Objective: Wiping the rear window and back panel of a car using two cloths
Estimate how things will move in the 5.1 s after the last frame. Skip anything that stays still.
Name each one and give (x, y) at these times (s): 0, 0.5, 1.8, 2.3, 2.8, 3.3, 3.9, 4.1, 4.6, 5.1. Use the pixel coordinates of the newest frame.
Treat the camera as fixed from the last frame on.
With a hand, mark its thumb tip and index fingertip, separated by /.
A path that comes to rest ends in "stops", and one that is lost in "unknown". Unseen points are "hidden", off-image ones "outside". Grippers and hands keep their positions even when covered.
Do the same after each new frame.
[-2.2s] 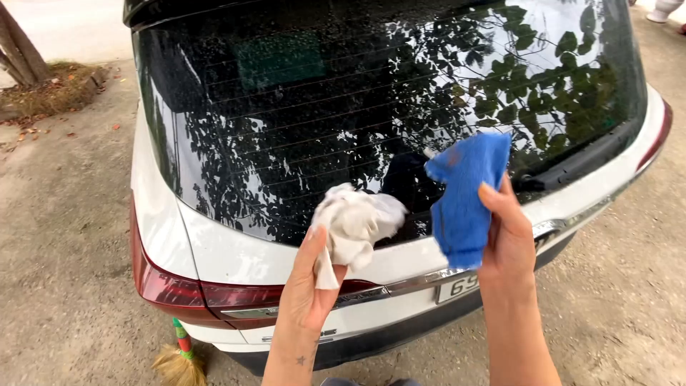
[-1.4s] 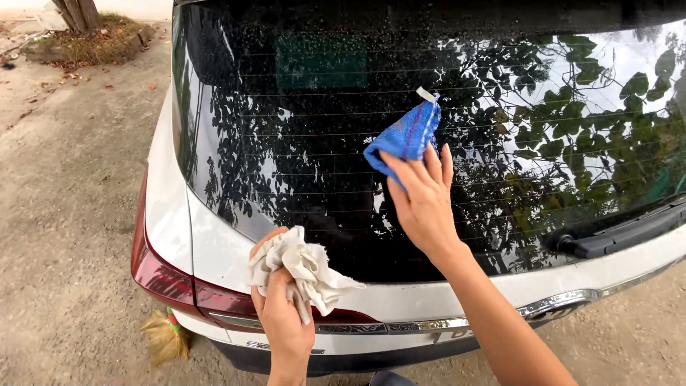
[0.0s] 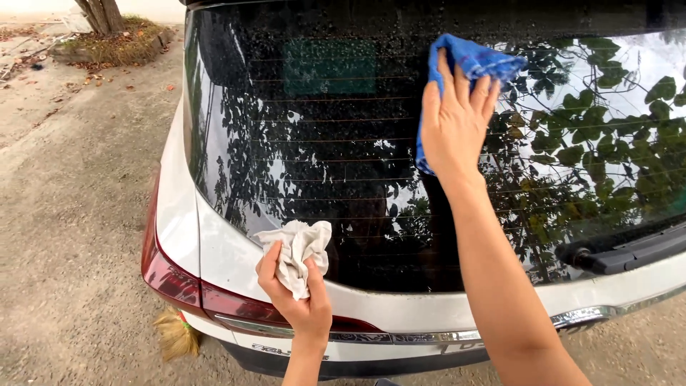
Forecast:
blue cloth: (463, 73) (347, 48) (338, 30) (425, 86) (287, 163) (428, 209) (326, 23) (323, 7) (229, 23) (190, 132)
white cloth: (297, 253) (298, 257) (295, 252) (292, 255) (254, 267) (252, 274) (262, 252) (253, 244) (253, 250) (242, 254)
left hand: (307, 261)/(276, 247) (309, 264)/(276, 252) (303, 261)/(274, 247) (299, 263)/(274, 247) (262, 271)/(234, 261) (253, 278)/(230, 266) (264, 260)/(243, 246) (254, 251)/(233, 238) (258, 258)/(238, 244) (247, 263)/(225, 248)
right hand: (433, 84)/(444, 49) (324, 72)/(317, 32) (316, 55)/(312, 13) (394, 104)/(401, 64) (266, 206)/(252, 174) (390, 227)/(400, 189) (297, 57)/(296, 12) (295, 42)/outside (215, 62)/(207, 27) (189, 175)/(185, 150)

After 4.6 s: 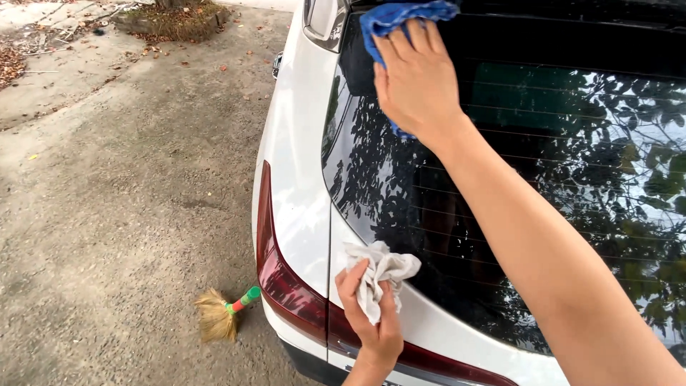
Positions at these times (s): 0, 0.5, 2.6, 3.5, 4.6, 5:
blue cloth: (402, 27) (324, 134) hidden (652, 369) outside outside
white cloth: (379, 276) (369, 278) (352, 293) (348, 306) (410, 338) (424, 339)
left hand: (381, 285)/(365, 266) (370, 288)/(354, 268) (353, 298)/(335, 280) (348, 307)/(325, 285) (412, 342)/(396, 319) (429, 348)/(416, 326)
right hand: (373, 66)/(375, 26) (314, 178)/(312, 150) unknown

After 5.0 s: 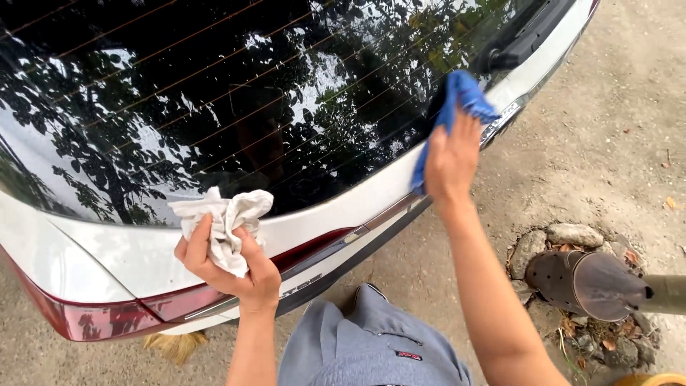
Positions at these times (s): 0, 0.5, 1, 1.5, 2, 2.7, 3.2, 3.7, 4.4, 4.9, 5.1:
blue cloth: (461, 109) (303, 135) (426, 18) (125, 83) outside outside outside outside outside outside outside
white cloth: (225, 225) (224, 219) (220, 215) (227, 230) (227, 209) (231, 206) (239, 198) (239, 191) (236, 208) (175, 250) (173, 251)
left hand: (237, 228)/(207, 221) (235, 230)/(209, 220) (232, 220)/(199, 208) (241, 219)/(205, 207) (238, 218)/(209, 204) (246, 210)/(215, 199) (249, 202)/(221, 190) (253, 198)/(223, 184) (249, 215)/(220, 202) (187, 255)/(149, 248) (182, 254)/(146, 244)
right hand: (438, 127)/(448, 90) (293, 182)/(274, 143) (396, 36)/outside (139, 153)/(94, 102) outside outside outside outside outside outside outside

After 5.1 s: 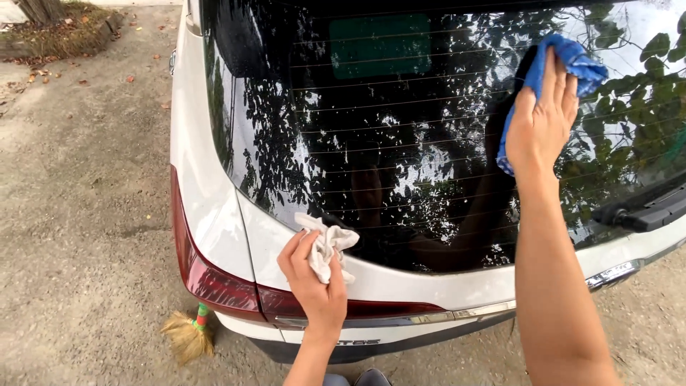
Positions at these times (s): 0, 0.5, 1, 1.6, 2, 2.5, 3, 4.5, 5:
blue cloth: (557, 77) (408, 90) (296, 123) (535, 121) (485, 125) (305, 147) (494, 174) (318, 165) (527, 176)
white cloth: (327, 247) (334, 250) (310, 254) (305, 247) (310, 248) (292, 260) (298, 257) (270, 260) (271, 258)
left hand: (330, 252)/(314, 233) (338, 256)/(325, 237) (315, 257)/(301, 237) (307, 252)/(296, 239) (312, 254)/(301, 239) (299, 256)/(286, 242) (299, 257)/(289, 245) (273, 258)/(262, 248) (275, 259)/(262, 244)
right hand: (530, 87)/(551, 51) (367, 127)/(384, 77) (278, 174)/(270, 133) (499, 139)/(517, 100) (441, 147)/(466, 107) (286, 200)/(275, 155) (458, 199)/(468, 157) (304, 215)/(291, 176) (507, 189)/(531, 159)

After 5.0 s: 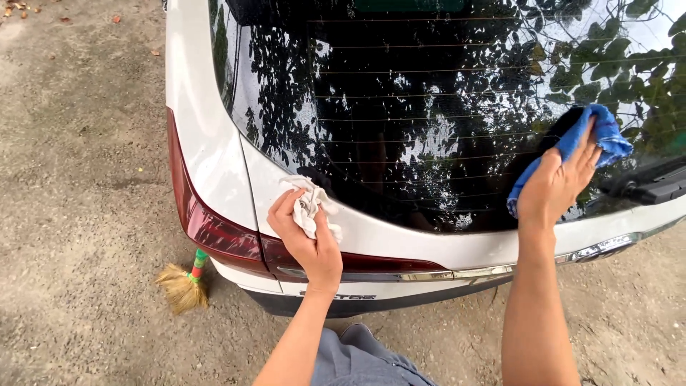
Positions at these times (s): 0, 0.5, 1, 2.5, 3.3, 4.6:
blue cloth: (584, 142) (446, 51) (280, 104) (426, 196) (417, 224) (516, 2)
white cloth: (311, 207) (311, 205) (293, 218) (359, 210) (345, 249) (356, 177)
left hand: (315, 208)/(302, 192) (317, 209)/(305, 193) (297, 211)/(285, 201) (357, 176)/(357, 153) (374, 216)/(380, 178) (372, 195)/(357, 165)
right hand: (561, 153)/(589, 124) (397, 85)/(428, 39) (275, 164)/(258, 123) (479, 171)/(465, 146) (466, 208)/(415, 171) (466, 20)/outside

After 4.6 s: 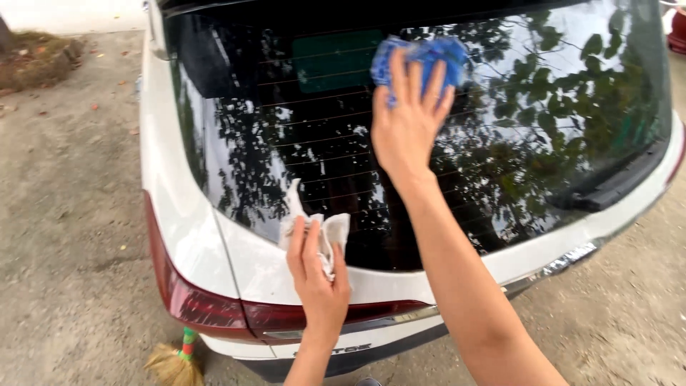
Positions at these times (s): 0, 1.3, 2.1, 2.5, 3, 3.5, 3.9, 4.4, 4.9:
blue cloth: (418, 66) (200, 73) (283, 277) (204, 243) (300, 290) (220, 209) (357, 274) (378, 223) (544, 211)
white cloth: (316, 234) (276, 257) (180, 303) (172, 310) (175, 313) (182, 329) (240, 286) (293, 276) (370, 258)
left hand: (334, 247)/(314, 223) (268, 270)/(252, 252) (157, 310)/(137, 309) (151, 317)/(129, 314) (149, 322)/(130, 320) (179, 306)/(151, 321) (265, 272)/(239, 262) (324, 279)/(308, 251) (399, 257)/(389, 231)
right hand: (383, 86)/(401, 50) (169, 103)/(155, 69) (279, 322)/(253, 298) (191, 304)/(178, 266) (290, 333)/(267, 311) (199, 253)/(192, 226) (345, 314)/(329, 287) (347, 263)/(343, 230) (510, 234)/(521, 204)

